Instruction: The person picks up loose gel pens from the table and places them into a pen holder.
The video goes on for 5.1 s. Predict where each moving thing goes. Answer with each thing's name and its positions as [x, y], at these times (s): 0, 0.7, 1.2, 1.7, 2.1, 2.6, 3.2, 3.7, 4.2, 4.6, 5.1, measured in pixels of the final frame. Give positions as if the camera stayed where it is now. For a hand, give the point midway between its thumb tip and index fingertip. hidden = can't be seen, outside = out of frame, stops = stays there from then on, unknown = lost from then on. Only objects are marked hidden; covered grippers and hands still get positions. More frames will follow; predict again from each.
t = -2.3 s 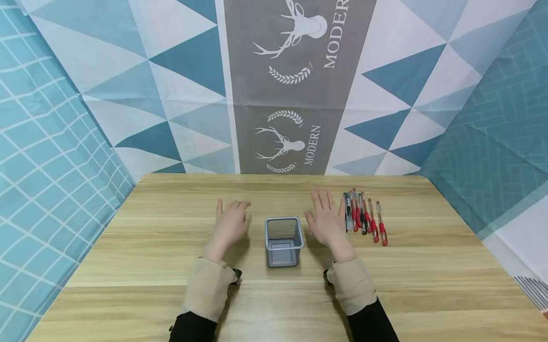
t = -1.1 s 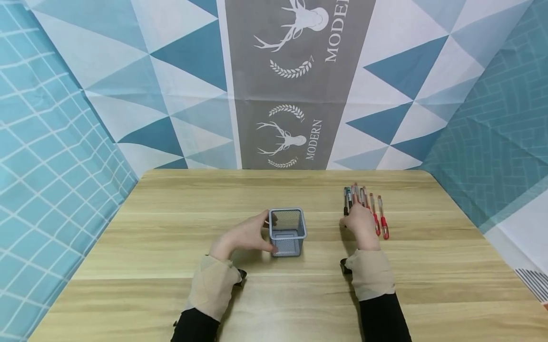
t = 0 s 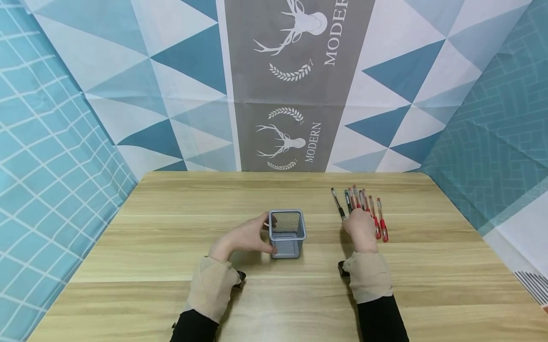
black gel pen: [339, 206] [344, 197] [346, 200] [334, 195] [324, 197] [310, 206] [299, 226] stops
right hand: [347, 228] [355, 204] [357, 184] [353, 172] [344, 172] [317, 181] [299, 199] [295, 202] [295, 202] [302, 193] [345, 205]

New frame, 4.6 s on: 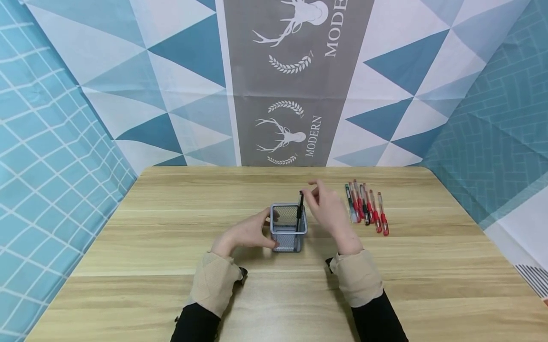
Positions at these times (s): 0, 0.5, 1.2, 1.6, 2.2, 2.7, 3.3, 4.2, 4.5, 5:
red gel pen: [355, 202] [355, 202] [355, 202] [355, 202] [355, 202] [355, 203] [360, 200] [362, 193] [360, 193] [349, 189]
right hand: [302, 187] [346, 199] [348, 215] [349, 217] [352, 218] [355, 216] [364, 204] [379, 174] [376, 171] [367, 166]

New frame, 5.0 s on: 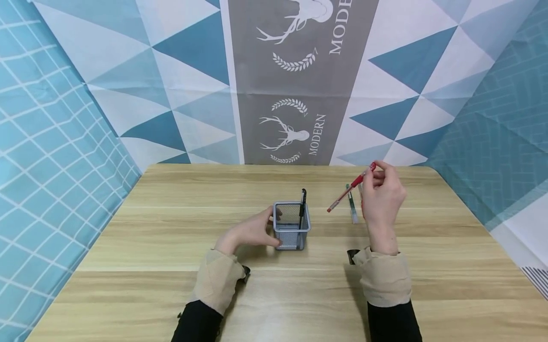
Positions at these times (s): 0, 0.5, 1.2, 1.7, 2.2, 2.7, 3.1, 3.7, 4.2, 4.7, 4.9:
red gel pen: [352, 187] [339, 187] [307, 202] [302, 217] [301, 216] [296, 216] stops
right hand: [370, 164] [359, 162] [313, 180] [297, 193] [297, 194] [293, 195] [293, 194] [294, 190] [334, 186] [348, 206] [353, 218]

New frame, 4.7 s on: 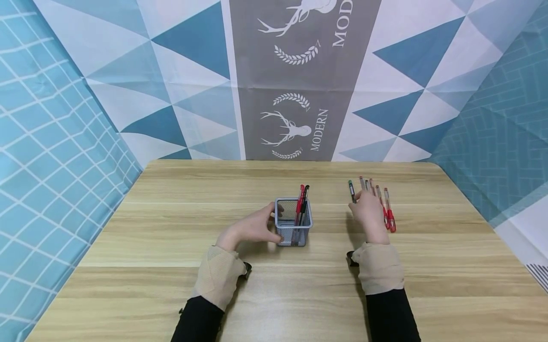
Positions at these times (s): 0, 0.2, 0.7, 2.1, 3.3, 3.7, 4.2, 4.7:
green pen with translucent cap: [353, 196] [353, 196] [354, 199] [355, 189] [334, 186] [316, 189] [297, 208] [292, 215]
right hand: [351, 202] [356, 214] [355, 219] [362, 192] [352, 160] [328, 166] [299, 183] [291, 191]

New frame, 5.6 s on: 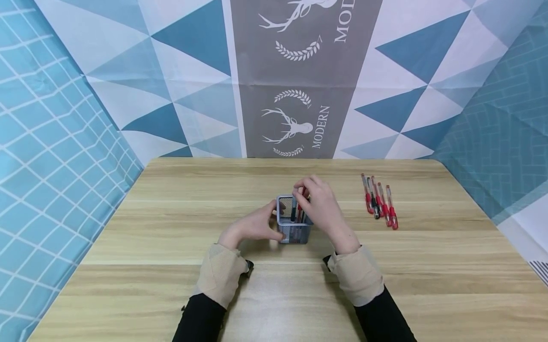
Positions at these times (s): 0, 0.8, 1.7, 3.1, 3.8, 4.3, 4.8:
black gel pen: [373, 198] [373, 198] [373, 198] [373, 200] [379, 194] [385, 194] [377, 179]
right hand: [290, 191] [310, 177] [362, 203] [373, 218] [390, 198] [400, 181] [396, 164]

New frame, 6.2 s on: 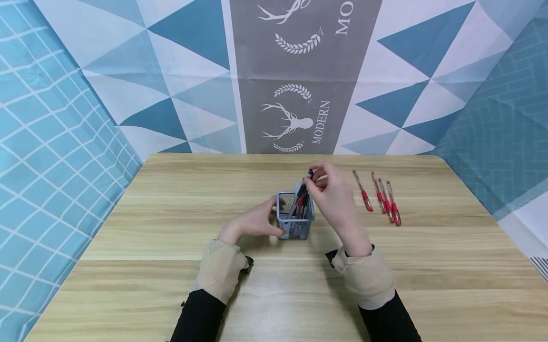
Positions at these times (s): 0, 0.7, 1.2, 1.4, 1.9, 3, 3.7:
black gel pen: [300, 194] [294, 205] stops
right hand: [304, 174] [290, 186] stops

